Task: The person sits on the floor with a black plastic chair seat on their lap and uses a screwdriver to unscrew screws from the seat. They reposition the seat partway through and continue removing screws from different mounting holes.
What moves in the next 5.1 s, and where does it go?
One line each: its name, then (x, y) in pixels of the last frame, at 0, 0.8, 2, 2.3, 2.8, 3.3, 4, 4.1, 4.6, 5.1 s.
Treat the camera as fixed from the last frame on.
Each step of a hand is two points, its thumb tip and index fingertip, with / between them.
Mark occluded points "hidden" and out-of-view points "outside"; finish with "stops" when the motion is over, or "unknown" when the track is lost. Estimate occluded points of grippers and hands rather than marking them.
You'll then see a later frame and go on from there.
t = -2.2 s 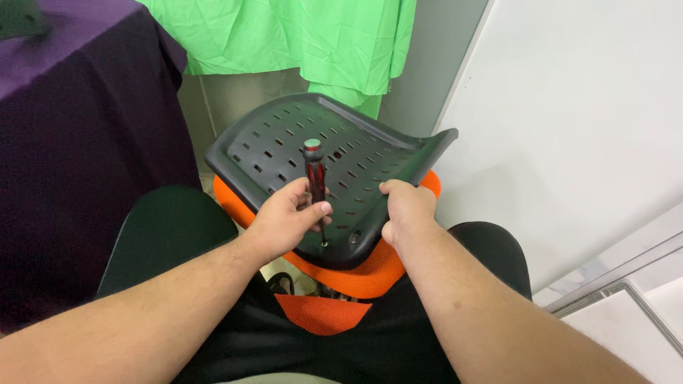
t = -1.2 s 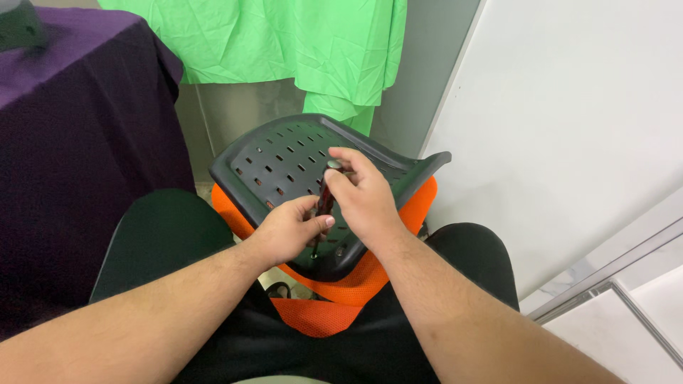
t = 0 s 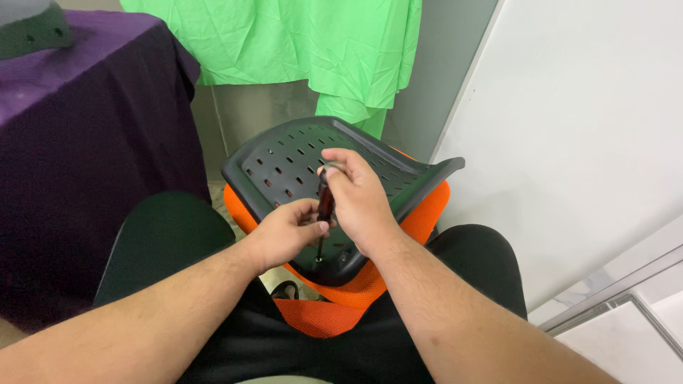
left hand: (325, 226)/(331, 217) (323, 228)/(318, 222) (319, 225)/(330, 222) (321, 224)/(332, 226) (327, 226)/(335, 220) (325, 223)/(332, 218) (319, 222)/(328, 219) (321, 223)/(327, 222) (321, 222)/(330, 217) (321, 224)/(329, 212)

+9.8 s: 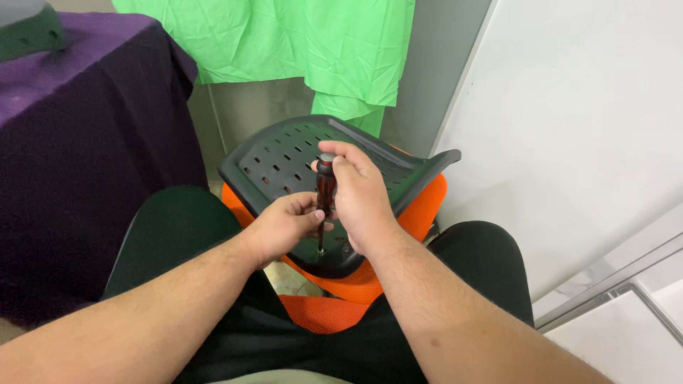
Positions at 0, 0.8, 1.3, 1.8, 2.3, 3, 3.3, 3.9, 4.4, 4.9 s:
left hand: (323, 213)/(333, 209) (318, 211)/(329, 204) (320, 213)/(326, 204) (322, 216)/(324, 207) (323, 217)/(326, 208) (321, 212)/(328, 206) (321, 211)/(328, 206) (324, 215)/(325, 206) (326, 215)/(329, 211) (311, 257)/(321, 251)
right hand: (339, 161)/(323, 150) (329, 155)/(318, 150) (323, 158)/(317, 153) (322, 156)/(315, 152) (319, 154)/(316, 153) (329, 154)/(319, 154) (327, 156)/(319, 156) (323, 151)/(314, 152) (320, 153)/(308, 148) (313, 165)/(301, 155)

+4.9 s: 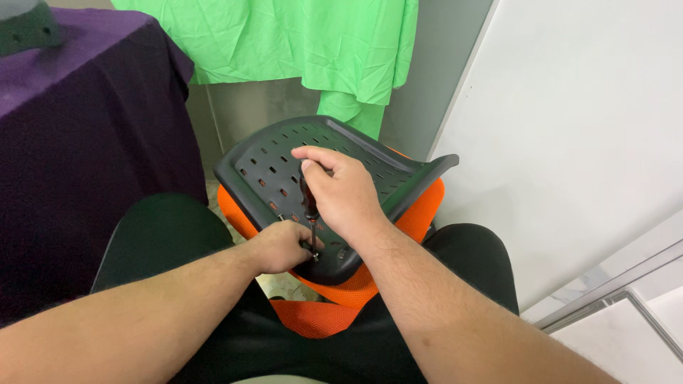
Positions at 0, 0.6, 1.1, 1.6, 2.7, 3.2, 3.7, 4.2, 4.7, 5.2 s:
red and black screwdriver: (309, 203) (318, 199) (316, 202) (312, 205) (316, 200) (315, 203) (314, 200) (316, 201) (320, 199) (321, 195)
left hand: (306, 258)/(316, 251) (318, 254)/(311, 251) (314, 258)/(315, 255) (315, 260)/(315, 254) (314, 260)/(310, 255) (317, 259)/(320, 254) (315, 259)/(314, 253) (306, 191)/(330, 194) (315, 208)/(329, 206) (316, 212)/(330, 207)
right hand: (308, 165)/(296, 156) (312, 164)/(307, 143) (316, 170)/(306, 154) (308, 166)/(299, 156) (318, 157)/(301, 153) (308, 163)/(299, 156) (311, 159)/(299, 149) (311, 164)/(303, 150) (324, 155)/(313, 151) (329, 155)/(317, 162)

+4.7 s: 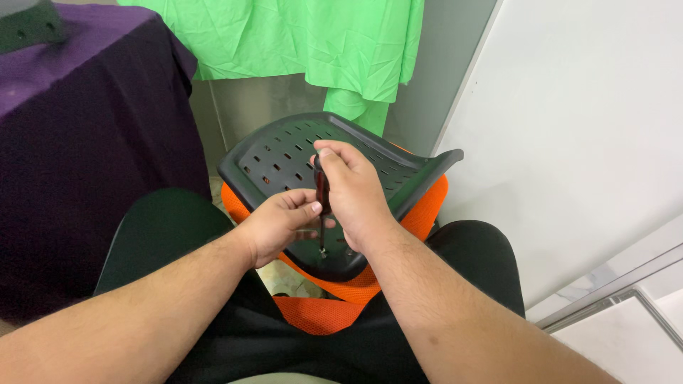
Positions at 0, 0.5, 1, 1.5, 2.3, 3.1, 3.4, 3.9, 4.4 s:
right hand: (327, 151)/(316, 147) (332, 151)/(320, 158) (325, 150)/(319, 155) (319, 150)/(320, 154) (329, 148)/(318, 157) (331, 150)/(321, 161) (333, 152)/(320, 159) (340, 147)/(324, 159) (333, 149)/(325, 153)

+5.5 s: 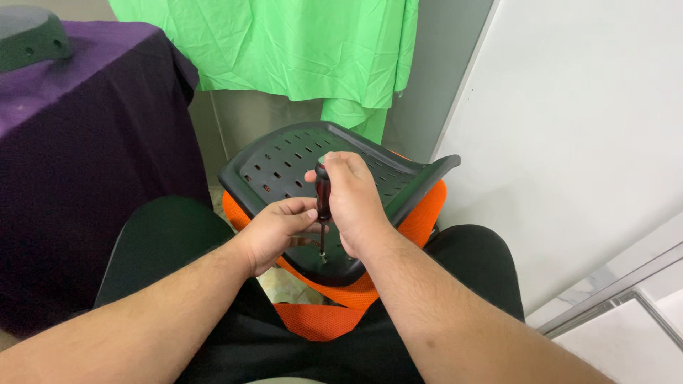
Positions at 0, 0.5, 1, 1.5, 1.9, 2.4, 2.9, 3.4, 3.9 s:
left hand: (311, 214)/(325, 209) (323, 222)/(324, 210) (314, 259)/(316, 256) (315, 262)/(313, 256) (315, 264)/(311, 258) (318, 262)/(316, 257) (316, 263)/(310, 258) (320, 262)/(318, 258) (317, 263)/(307, 258)
right hand: (329, 158)/(323, 162) (307, 165)/(310, 151) (305, 171)/(299, 157) (315, 164)/(306, 154) (314, 159)/(303, 150) (308, 164)/(302, 156) (314, 162)/(299, 153) (304, 165)/(300, 154) (313, 159)/(300, 149)

